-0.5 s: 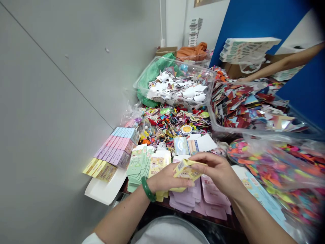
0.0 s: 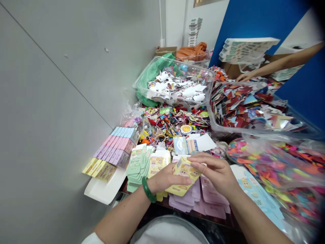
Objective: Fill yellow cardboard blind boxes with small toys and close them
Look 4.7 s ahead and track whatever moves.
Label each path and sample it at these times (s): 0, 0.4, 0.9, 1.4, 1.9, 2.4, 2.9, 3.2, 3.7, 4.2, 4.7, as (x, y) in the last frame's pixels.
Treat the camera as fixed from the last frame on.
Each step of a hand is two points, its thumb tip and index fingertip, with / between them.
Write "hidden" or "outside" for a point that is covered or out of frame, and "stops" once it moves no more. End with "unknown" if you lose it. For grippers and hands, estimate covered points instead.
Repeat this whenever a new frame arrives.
yellow cardboard blind box: (183, 176) (179, 177) (181, 170) (159, 150) (176, 157) (173, 153) (172, 153) (173, 155) (184, 167) (184, 166) (190, 165)
light blue printed card: (180, 146) (180, 146) (180, 146) (179, 145) (188, 134) hidden hidden hidden hidden hidden hidden
white card: (206, 142) (206, 142) (206, 142) (206, 142) (206, 142) (206, 142) (205, 142) (213, 133) (202, 157) (198, 158) (198, 153)
left hand: (194, 184)/(191, 177) (192, 183)/(187, 178) (176, 167)/(177, 151) (157, 150)/(158, 143) (174, 157)/(172, 146) (170, 152)/(169, 144) (170, 152)/(168, 145) (172, 154)/(170, 147) (183, 166)/(185, 156) (185, 166)/(187, 156) (187, 165)/(188, 155)
right hand: (191, 165)/(186, 160) (188, 170)/(182, 161) (185, 153)/(180, 152) (179, 143)/(183, 137) (200, 128)/(207, 128) (222, 134)/(220, 137) (212, 141)/(211, 140) (220, 134)/(221, 136) (210, 154)/(205, 156) (199, 153)/(198, 156) (193, 160)/(193, 154)

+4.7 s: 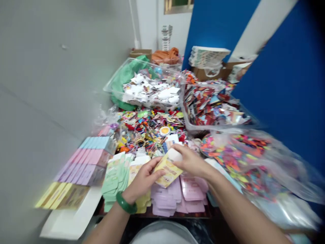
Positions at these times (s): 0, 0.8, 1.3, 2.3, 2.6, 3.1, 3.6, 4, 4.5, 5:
yellow cardboard blind box: (168, 169) (164, 169) (169, 170) (161, 170) (161, 170) (154, 167) (147, 165) (148, 163) (126, 158) (126, 158)
small dark trinket: hidden hidden hidden hidden hidden hidden (155, 117) (146, 151) hidden hidden
left hand: (165, 170)/(166, 158) (163, 167)/(161, 158) (169, 169)/(168, 160) (158, 171)/(159, 163) (158, 173)/(159, 164) (150, 168)/(153, 161) (145, 164)/(147, 159) (145, 164)/(147, 156) (122, 159)/(123, 155) (122, 159)/(123, 155)
right hand: (170, 164)/(169, 157) (253, 140)/(257, 143) (235, 131)/(238, 135) (167, 131)/(166, 132) (151, 135)/(152, 132) (152, 129)/(155, 129) (152, 117)/(157, 115) (147, 145)/(150, 143) (154, 133)/(152, 135) (147, 134)/(150, 134)

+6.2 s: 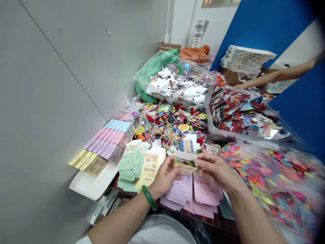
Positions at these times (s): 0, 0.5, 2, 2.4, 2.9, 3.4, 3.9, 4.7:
yellow cardboard blind box: (185, 165) (185, 165) (186, 167) (140, 165) (95, 168) (96, 167) (99, 166) (99, 166)
yellow cardboard blind box: (150, 169) (150, 169) (150, 169) (150, 169) (150, 169) (150, 169) (154, 167) (157, 168)
left hand: (182, 167)/(179, 160) (179, 159)/(182, 159) (183, 172)/(186, 170) (134, 167)/(131, 158) (92, 174)/(94, 171) (102, 169)/(97, 164) (152, 165)/(150, 157) (154, 163)/(155, 157)
right hand: (196, 159)/(194, 159) (190, 161)/(190, 162) (197, 172)/(189, 168) unknown

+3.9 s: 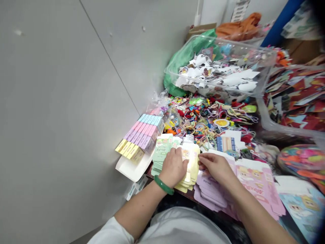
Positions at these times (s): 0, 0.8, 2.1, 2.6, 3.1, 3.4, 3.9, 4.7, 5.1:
yellow cardboard blind box: (188, 161) (195, 163) (220, 177) (217, 173) (210, 175) (209, 175) (212, 176) (212, 179) (210, 182)
left hand: (186, 160)/(182, 151) (192, 157)/(191, 151) (227, 160)/(210, 149) (225, 167)/(220, 160) (222, 177)/(220, 176) (221, 184)/(220, 178) (219, 189)/(221, 180) (221, 193)/(219, 185) (223, 192)/(220, 182)
right hand: (198, 158)/(197, 157) (208, 159)/(212, 164) (231, 159)/(226, 154) (227, 160)/(224, 149) (224, 161)/(219, 158) (226, 166)/(219, 163) (219, 181)/(214, 167) (222, 168)/(223, 167) (225, 169)/(219, 164)

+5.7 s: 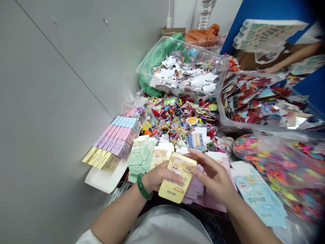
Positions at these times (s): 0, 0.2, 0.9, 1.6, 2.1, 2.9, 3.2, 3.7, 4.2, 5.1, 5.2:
yellow cardboard blind box: (177, 178) (181, 175) (183, 172) (181, 188) (181, 156) (185, 155) (184, 160) (182, 158) (184, 156) (186, 157) (186, 158)
blue and tan striped card: (196, 140) (196, 140) (196, 140) (196, 140) (195, 140) (211, 132) (193, 152) (183, 152) (186, 151) (187, 152) (188, 153)
white card: (201, 132) (201, 132) (201, 132) (201, 132) (201, 132) (201, 132) (201, 132) (200, 134) (215, 125) (222, 139) (204, 145)
left hand: (185, 184)/(189, 173) (188, 186)/(193, 171) (188, 177)/(184, 159) (179, 161)/(180, 148) (180, 164)/(178, 152) (181, 163)/(182, 153) (184, 165)/(185, 156) (181, 163)/(179, 155) (183, 162)/(181, 153) stops
right hand: (191, 170)/(187, 153) (195, 170)/(191, 160) (188, 165)/(186, 153) (190, 161)/(182, 156) (198, 137)/(197, 134) (233, 125)/(233, 124) (207, 149)/(202, 151) (207, 129)/(207, 129) (229, 119)/(230, 117) (240, 146)/(243, 143) (229, 150)/(230, 147)

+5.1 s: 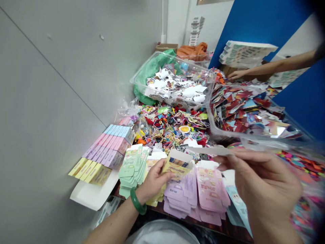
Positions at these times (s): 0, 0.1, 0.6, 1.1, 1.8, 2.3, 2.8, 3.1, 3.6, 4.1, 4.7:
yellow cardboard blind box: (178, 167) (178, 169) (180, 171) (170, 165) (170, 166) (170, 167) (172, 169) (176, 171) (175, 171) (177, 171) (185, 172)
blue and tan striped card: (179, 163) (180, 163) (184, 166) (171, 156) (172, 156) (172, 157) (175, 159) (179, 162) (178, 161) (180, 160) (186, 160)
white card: (209, 150) (193, 156) (187, 158) hidden hidden hidden hidden hidden hidden hidden hidden
left hand: (175, 174)/(175, 163) (176, 175)/(176, 163) (180, 178)/(180, 165) (169, 168)/(167, 159) (171, 167)/(166, 158) (171, 167)/(165, 159) (175, 170)/(169, 161) (177, 172)/(172, 162) (176, 172)/(171, 162) (179, 173)/(173, 162) (187, 177)/(185, 166)
right hand: (226, 158)/(228, 155) (216, 161)/(217, 159) (197, 164)/(191, 164) (198, 155)/(196, 155) (287, 154)/(288, 158) (289, 155)/(290, 158) (277, 156)/(279, 159) (267, 149)/(272, 155) (294, 155)/(297, 158) (299, 148)/(308, 153) (196, 160)/(190, 164)

